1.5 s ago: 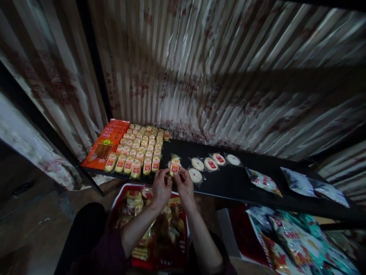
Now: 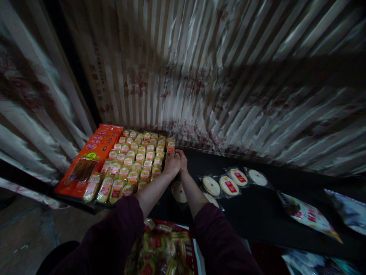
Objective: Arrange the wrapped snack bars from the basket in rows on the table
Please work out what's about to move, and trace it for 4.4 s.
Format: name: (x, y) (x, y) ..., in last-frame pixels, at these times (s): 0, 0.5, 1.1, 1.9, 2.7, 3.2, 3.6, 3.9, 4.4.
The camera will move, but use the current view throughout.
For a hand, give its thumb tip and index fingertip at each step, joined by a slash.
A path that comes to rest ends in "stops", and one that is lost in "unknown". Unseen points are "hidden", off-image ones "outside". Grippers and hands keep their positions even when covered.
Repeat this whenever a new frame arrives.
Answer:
right hand: (174, 156)/(174, 153) (172, 156)/(171, 152) (171, 155)/(170, 148) (171, 155)/(169, 149) (175, 179)/(168, 173) (173, 215)/(164, 204) (166, 254)/(155, 240) (166, 271)/(160, 255) outside/(163, 258)

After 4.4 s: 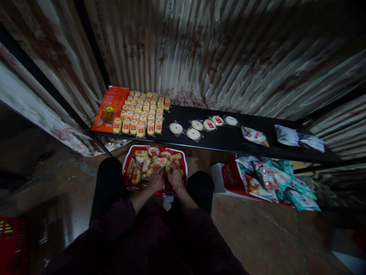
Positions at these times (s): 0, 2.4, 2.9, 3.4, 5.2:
yellow wrapped snack bar with red label: hidden (164, 162) (163, 160) (163, 161) (160, 168)
left hand: (162, 179)/(165, 173) (163, 165)/(162, 164) (166, 165)/(163, 164) (165, 164)/(164, 164) (158, 166)/(161, 163)

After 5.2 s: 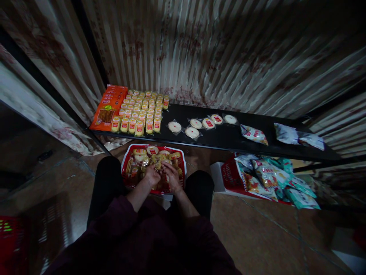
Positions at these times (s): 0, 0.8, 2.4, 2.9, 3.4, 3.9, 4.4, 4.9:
yellow wrapped snack bar with red label: (158, 167) (160, 163) (167, 159) (168, 158) (170, 152) (170, 140) (172, 129) (175, 119)
left hand: (157, 165)/(160, 162) (162, 163)/(160, 161) (164, 167)/(163, 162) (164, 166)/(165, 161) (165, 159)/(166, 156) (164, 148)/(167, 144) (166, 138)/(169, 133) (168, 130)/(172, 123)

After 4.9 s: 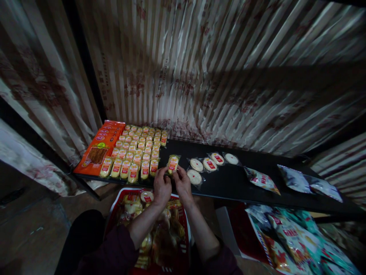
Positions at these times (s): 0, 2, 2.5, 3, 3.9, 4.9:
yellow wrapped snack bar with red label: (173, 165) (164, 144) stops
left hand: (165, 178)/(169, 169) (175, 148)/(176, 142) (173, 148)/(173, 145) (170, 149)/(170, 145) (172, 147)/(172, 143) (171, 153)/(168, 148)
right hand: (173, 170)/(173, 165) (168, 150)/(166, 148) (168, 150)/(166, 149) (168, 150)/(166, 148) (167, 150)/(165, 148) (169, 150)/(168, 146)

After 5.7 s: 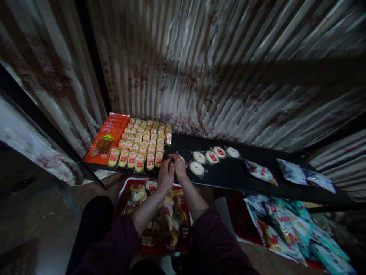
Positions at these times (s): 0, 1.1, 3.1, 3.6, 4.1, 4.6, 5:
yellow wrapped snack bar with red label: hidden hidden (156, 215) (156, 214) (159, 210) (163, 209) (162, 206)
left hand: (171, 164)/(172, 159) (164, 200)/(168, 192) (148, 222)/(152, 210) (150, 224)/(154, 212) (159, 222)/(157, 208) (160, 224)/(163, 211) (160, 221)/(164, 209)
right hand: (172, 161)/(168, 156) (167, 201)/(161, 193) unknown

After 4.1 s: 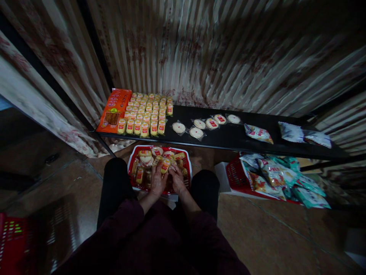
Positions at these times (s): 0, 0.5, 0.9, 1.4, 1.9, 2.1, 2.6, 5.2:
left hand: (165, 173)/(163, 165) (166, 173)/(168, 165) (166, 171)/(169, 164) (170, 167)/(166, 163) unknown

